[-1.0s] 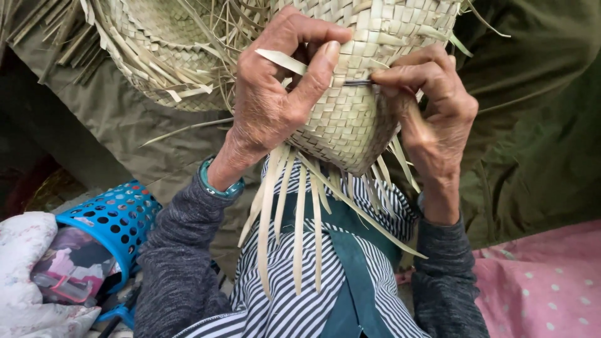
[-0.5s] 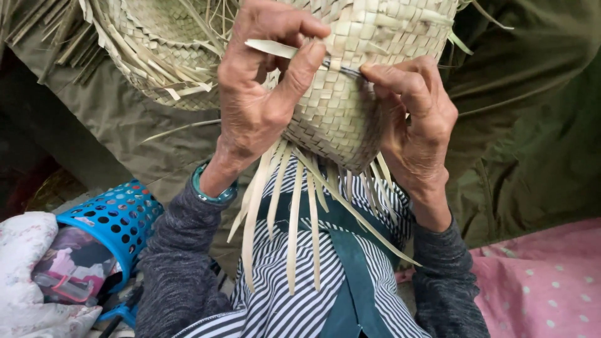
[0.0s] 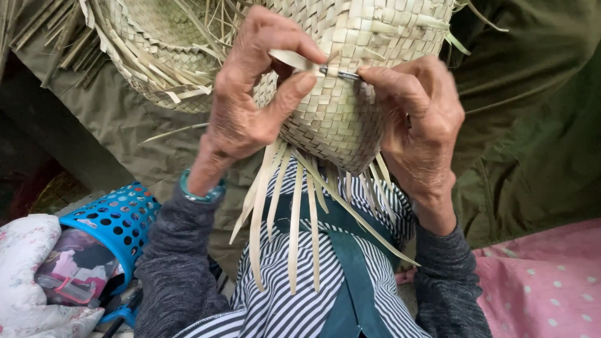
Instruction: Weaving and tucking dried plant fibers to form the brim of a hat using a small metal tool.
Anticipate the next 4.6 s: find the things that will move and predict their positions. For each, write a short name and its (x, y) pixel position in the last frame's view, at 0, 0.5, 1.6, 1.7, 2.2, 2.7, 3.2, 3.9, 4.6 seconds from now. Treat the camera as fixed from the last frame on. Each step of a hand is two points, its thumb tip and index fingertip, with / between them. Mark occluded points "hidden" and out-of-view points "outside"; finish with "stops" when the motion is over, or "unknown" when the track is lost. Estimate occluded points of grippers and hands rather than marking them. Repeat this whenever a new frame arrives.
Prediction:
small metal tool with red handle: (353, 76) (351, 80) (366, 79) (366, 78) (382, 74) (396, 72) (393, 77) (393, 101) (371, 110)
left hand: (313, 71)/(315, 55) (310, 67)/(303, 74) (306, 80)/(297, 77) (308, 80)/(296, 80) (332, 76)/(305, 78) (322, 69)/(309, 77) (343, 72)/(334, 69) (353, 75)/(337, 78) (342, 91)/(343, 79)
right hand: (378, 81)/(370, 71) (359, 76)/(369, 71) (339, 77)/(385, 77) (338, 75)/(388, 77) (338, 77)/(408, 73) (376, 75)/(394, 80) (376, 75)/(391, 85) (373, 96)/(387, 82) (363, 99)/(366, 93)

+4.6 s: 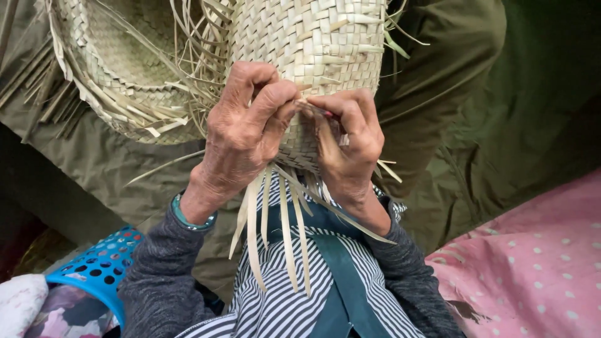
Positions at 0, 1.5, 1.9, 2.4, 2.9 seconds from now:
woven straw hat with loose fibers: (305, 75) (313, 84) (318, 83) stops
small metal tool with red handle: (324, 113) (357, 104) (339, 103) (329, 105) (325, 100)
left hand: (293, 99)/(293, 89) (289, 105)/(312, 90) (307, 105)/(302, 102) (299, 105)/(288, 108) (298, 106)/(289, 104)
right hand: (316, 105)/(317, 99) (371, 103)/(360, 95) (351, 98)/(355, 100) (343, 99)/(347, 103) (335, 94)/(344, 100)

